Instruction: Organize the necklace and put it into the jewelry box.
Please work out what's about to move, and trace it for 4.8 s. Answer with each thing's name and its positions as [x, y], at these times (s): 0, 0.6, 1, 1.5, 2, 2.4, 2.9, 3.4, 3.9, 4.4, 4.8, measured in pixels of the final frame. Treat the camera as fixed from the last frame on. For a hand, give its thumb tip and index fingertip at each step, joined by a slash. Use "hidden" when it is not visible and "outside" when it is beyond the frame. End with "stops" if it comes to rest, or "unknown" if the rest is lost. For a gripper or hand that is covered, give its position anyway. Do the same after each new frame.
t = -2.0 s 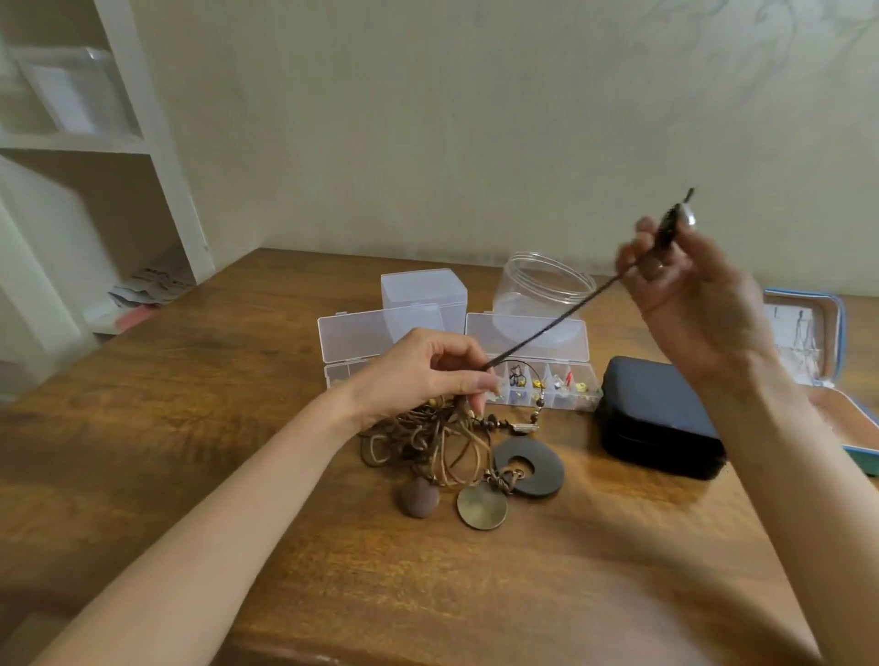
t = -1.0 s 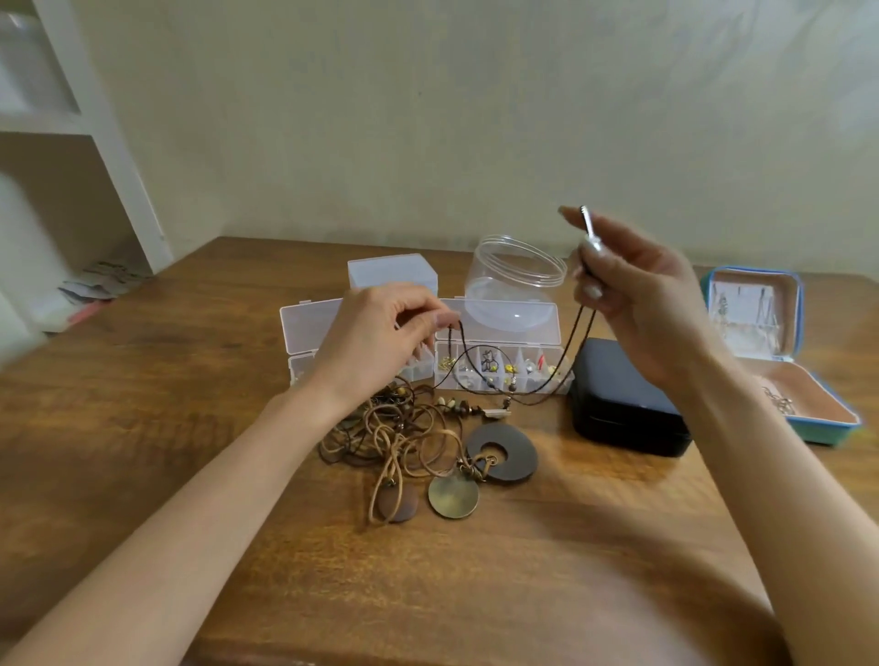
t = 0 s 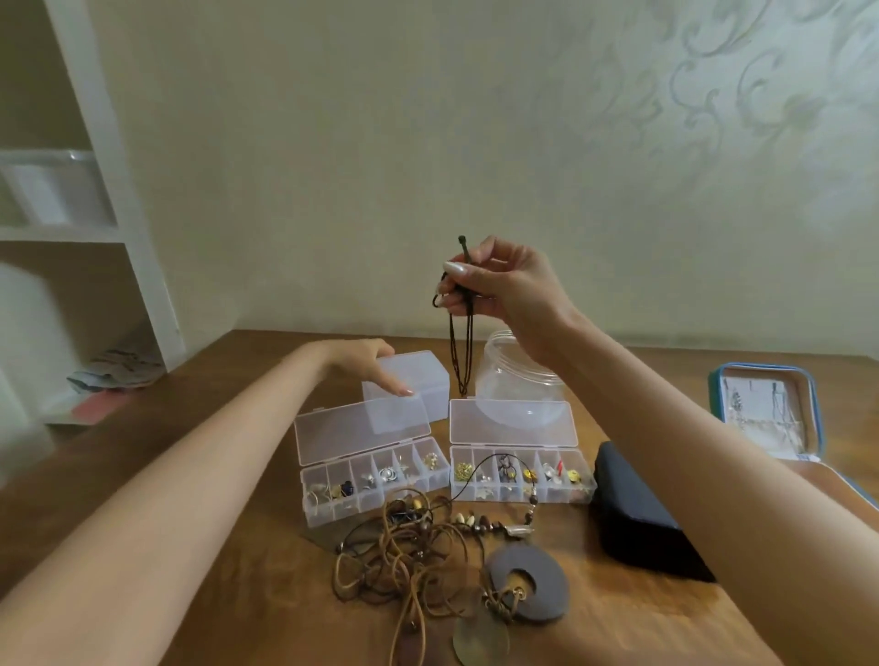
dark thin cord necklace: [460, 316] [436, 399] [437, 411] [438, 413] [443, 415] [443, 386] [398, 345] [401, 407] hidden hidden hidden
small frosted plastic box with hinged lid: [409, 384] [390, 384] [390, 374] [386, 374] [391, 382] [394, 383] [409, 387] stops
brown cord necklace with large disc pendants: [514, 590] [514, 590] [514, 590] [514, 590] [514, 590] [514, 590] [514, 590] [514, 590] [490, 601] [599, 514] [684, 465]
left hand: [416, 395]/[398, 378] [397, 375]/[384, 349] [392, 346]/[380, 355] [350, 317]/[363, 352] [343, 340]/[326, 318] [394, 391]/[368, 371] [399, 395]/[367, 344] [388, 384]/[371, 347] outside/[452, 578] [597, 557]/[578, 497] [527, 473]/[532, 504]
right hand: [449, 272]/[472, 272] [427, 373]/[433, 368] [423, 387]/[422, 385] [425, 388]/[426, 374] [436, 407]/[428, 397] [432, 348]/[421, 345] [406, 315]/[392, 316] [417, 365]/[406, 361] [492, 638]/[487, 597] [572, 460]/[578, 460] [667, 388]/[680, 400]

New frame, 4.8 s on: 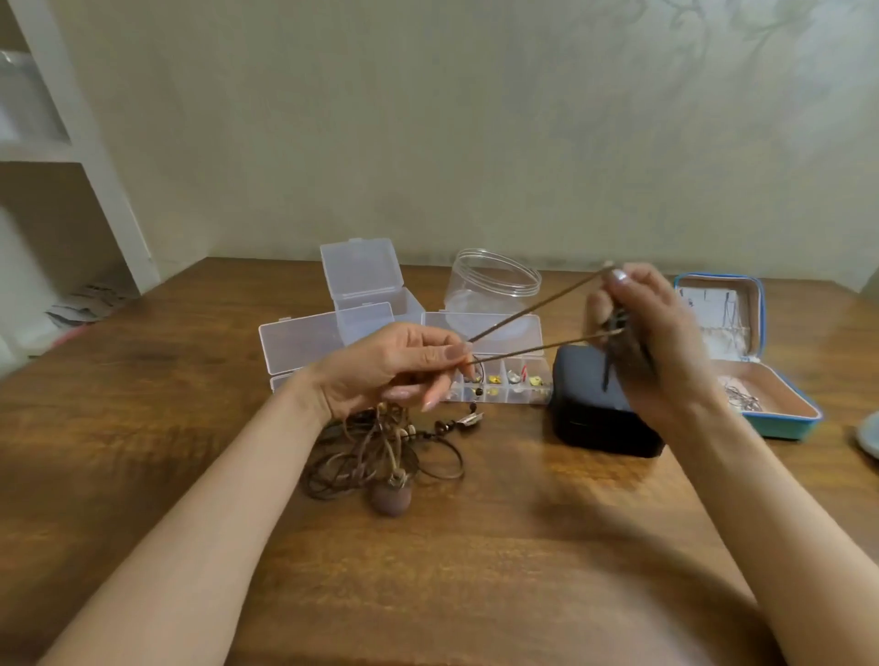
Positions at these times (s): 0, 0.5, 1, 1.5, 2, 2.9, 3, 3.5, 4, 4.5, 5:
brown cord necklace with large disc pendants: [621, 350] [565, 443] [534, 469] [573, 455] [576, 470] [576, 475] [576, 475] [577, 475] [549, 467] [510, 457] [487, 431]
left hand: [471, 354]/[475, 381] [454, 323]/[461, 358] [486, 361]/[500, 386] [484, 375]/[497, 377] [464, 322]/[472, 340] [500, 363]/[489, 362] [505, 382]/[497, 372] [476, 341]/[494, 332] [443, 318]/[462, 249] [415, 289]/[442, 276] [386, 282]/[443, 323]
right hand: [608, 275]/[617, 284] [495, 401]/[491, 406] [484, 385]/[471, 330] [582, 296]/[567, 313] [561, 294]/[549, 325] [501, 362]/[508, 328] [501, 362]/[506, 332] [511, 355]/[507, 331] [529, 332]/[519, 327] [640, 260]/[599, 250] [623, 278]/[620, 266]

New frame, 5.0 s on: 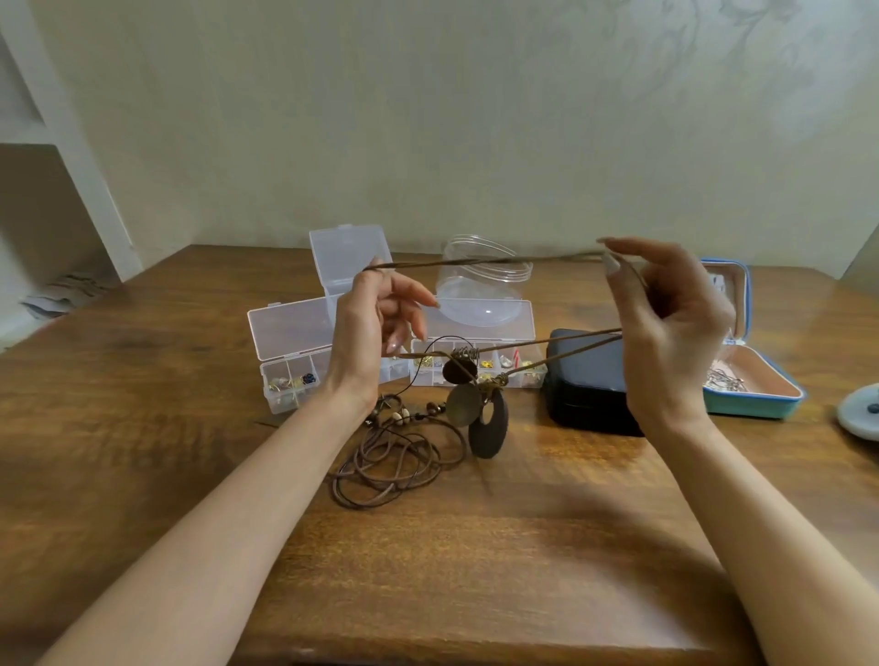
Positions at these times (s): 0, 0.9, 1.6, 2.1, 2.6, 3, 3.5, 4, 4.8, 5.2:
brown cord necklace with large disc pendants: [481, 415] [501, 417] [580, 410] [637, 437] [460, 379] [425, 394] [448, 361] [433, 350] [484, 239] [480, 179]
left hand: [379, 264]/[437, 305] [529, 127]/[560, 116] [552, 335]/[564, 357] [566, 332]/[591, 360] [424, 289]/[425, 329] [465, 320]/[454, 353] [490, 329]/[511, 347] [502, 306]/[505, 325] [518, 192]/[512, 209] [457, 180]/[459, 182]
right hand: [617, 257]/[614, 245] [504, 186]/[507, 209] outside outside outside [574, 164]/[577, 191] [496, 302]/[484, 302] [492, 271]/[480, 227] [615, 104]/[612, 128] [515, 196]/[510, 201]

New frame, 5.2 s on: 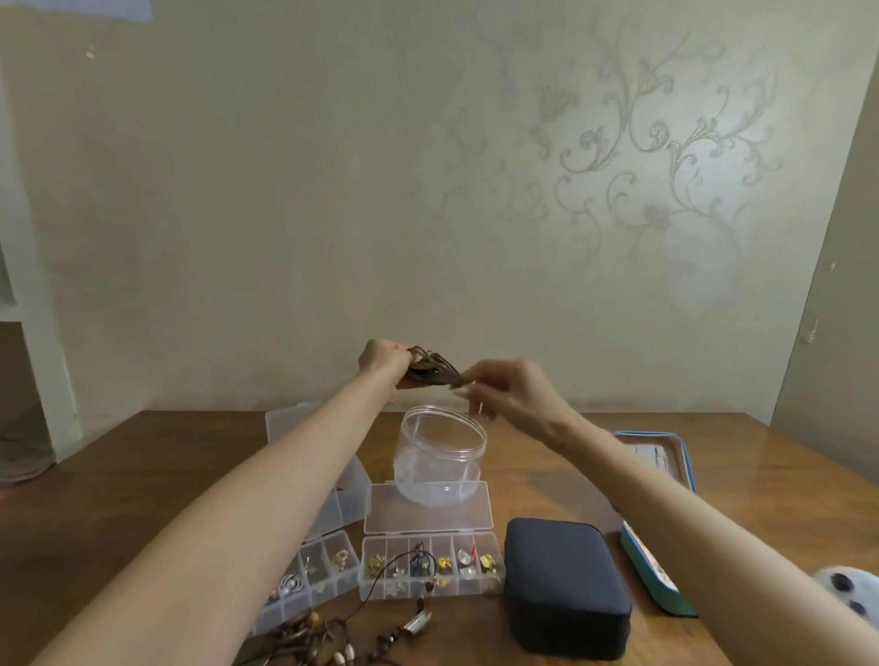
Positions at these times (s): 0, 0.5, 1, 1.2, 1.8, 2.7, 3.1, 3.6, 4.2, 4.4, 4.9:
brown cord necklace with large disc pendants: [430, 371] [447, 440] [446, 465] stops
brown cord necklace with leaf pendant and rings: [288, 641] [288, 641] [288, 641] [288, 641] outside outside [339, 632] [322, 655] [365, 632] [370, 625] [370, 611]
beaded cord necklace with silver rectangular charm: [416, 623] [416, 623] [416, 623] [416, 623] [416, 623] outside [418, 642] outside outside outside [420, 566]
left hand: [411, 360]/[413, 362] [420, 422]/[426, 424] [431, 437]/[434, 447] [435, 401]/[442, 407] [307, 554]/[327, 535] [375, 625]/[383, 634] [362, 625]/[383, 604] [358, 619]/[379, 550] [343, 591]/[362, 517] [345, 604]/[357, 508] [350, 578]/[341, 498]
right hand: [461, 390]/[458, 393] [475, 442]/[468, 453] [476, 444]/[463, 457] [482, 417]/[451, 424] outside [461, 497]/[459, 514] [524, 477]/[515, 490] [464, 510]/[471, 488] [357, 611]/[363, 604] [382, 584]/[385, 574] [337, 647]/[357, 661]

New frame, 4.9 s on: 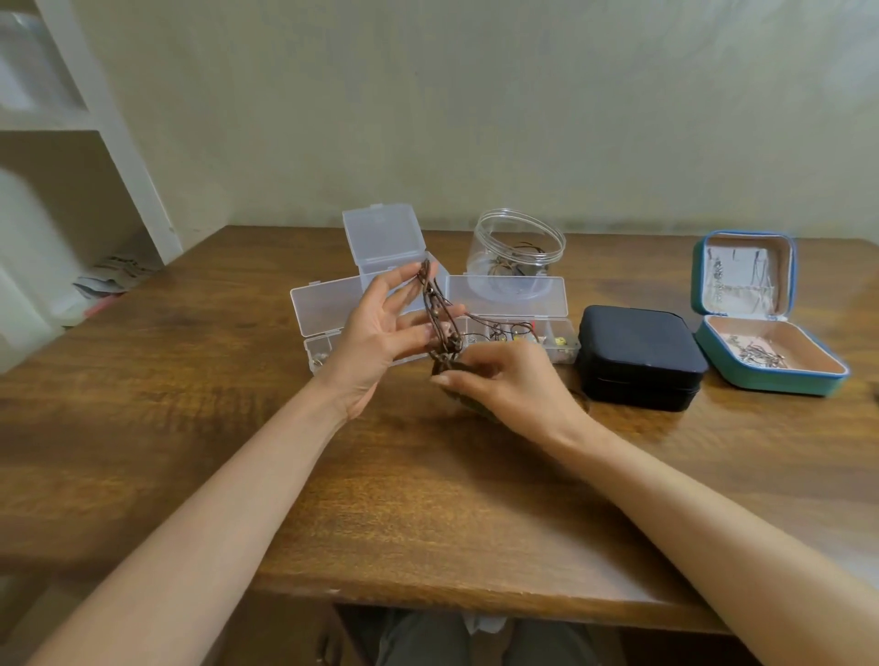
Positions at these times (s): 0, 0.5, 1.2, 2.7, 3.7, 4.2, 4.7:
brown cord necklace with leaf pendant and rings: [453, 371] [502, 320] [514, 388] [562, 337] [554, 382] [561, 393] [559, 401]
beaded cord necklace with silver rectangular charm: [501, 332] [492, 407] stops
left hand: [442, 329]/[429, 268] [434, 308]/[446, 309] [365, 270]/[375, 290] [438, 304]/[462, 326] [420, 286]/[447, 270] [471, 307]/[480, 338] [479, 305]/[484, 340]
right hand: [435, 375]/[450, 389] [504, 311]/[498, 316] [473, 353]/[473, 381] [529, 300]/[525, 292] [545, 284]/[512, 306] [583, 244]/[560, 278] [471, 342]/[472, 345]

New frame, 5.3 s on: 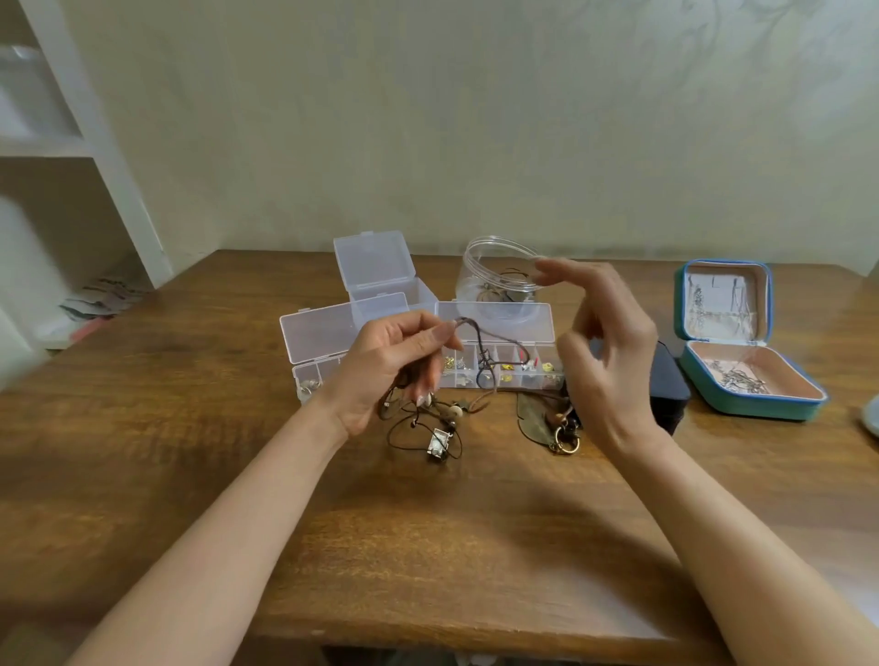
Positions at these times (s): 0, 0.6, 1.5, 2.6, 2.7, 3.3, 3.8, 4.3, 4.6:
beaded cord necklace with silver rectangular charm: [439, 442] [437, 448] [439, 444] [443, 444] [443, 442] [424, 424] [427, 425] [457, 433] [430, 421]
left hand: [454, 329]/[461, 351] [445, 326]/[460, 339] [406, 306]/[410, 314] [306, 311]/[305, 332] [290, 318]/[283, 339] [357, 284]/[360, 303] [437, 189]/[440, 199] [438, 454]/[448, 476] [439, 413]/[454, 398]
right hand: [560, 340]/[530, 272] [557, 277]/[545, 297] [594, 272]/[584, 293] [625, 273]/[618, 287] [628, 275]/[622, 286] [586, 290]/[578, 313] [585, 300]/[587, 325] [585, 294]/[594, 317] [593, 291]/[591, 315]

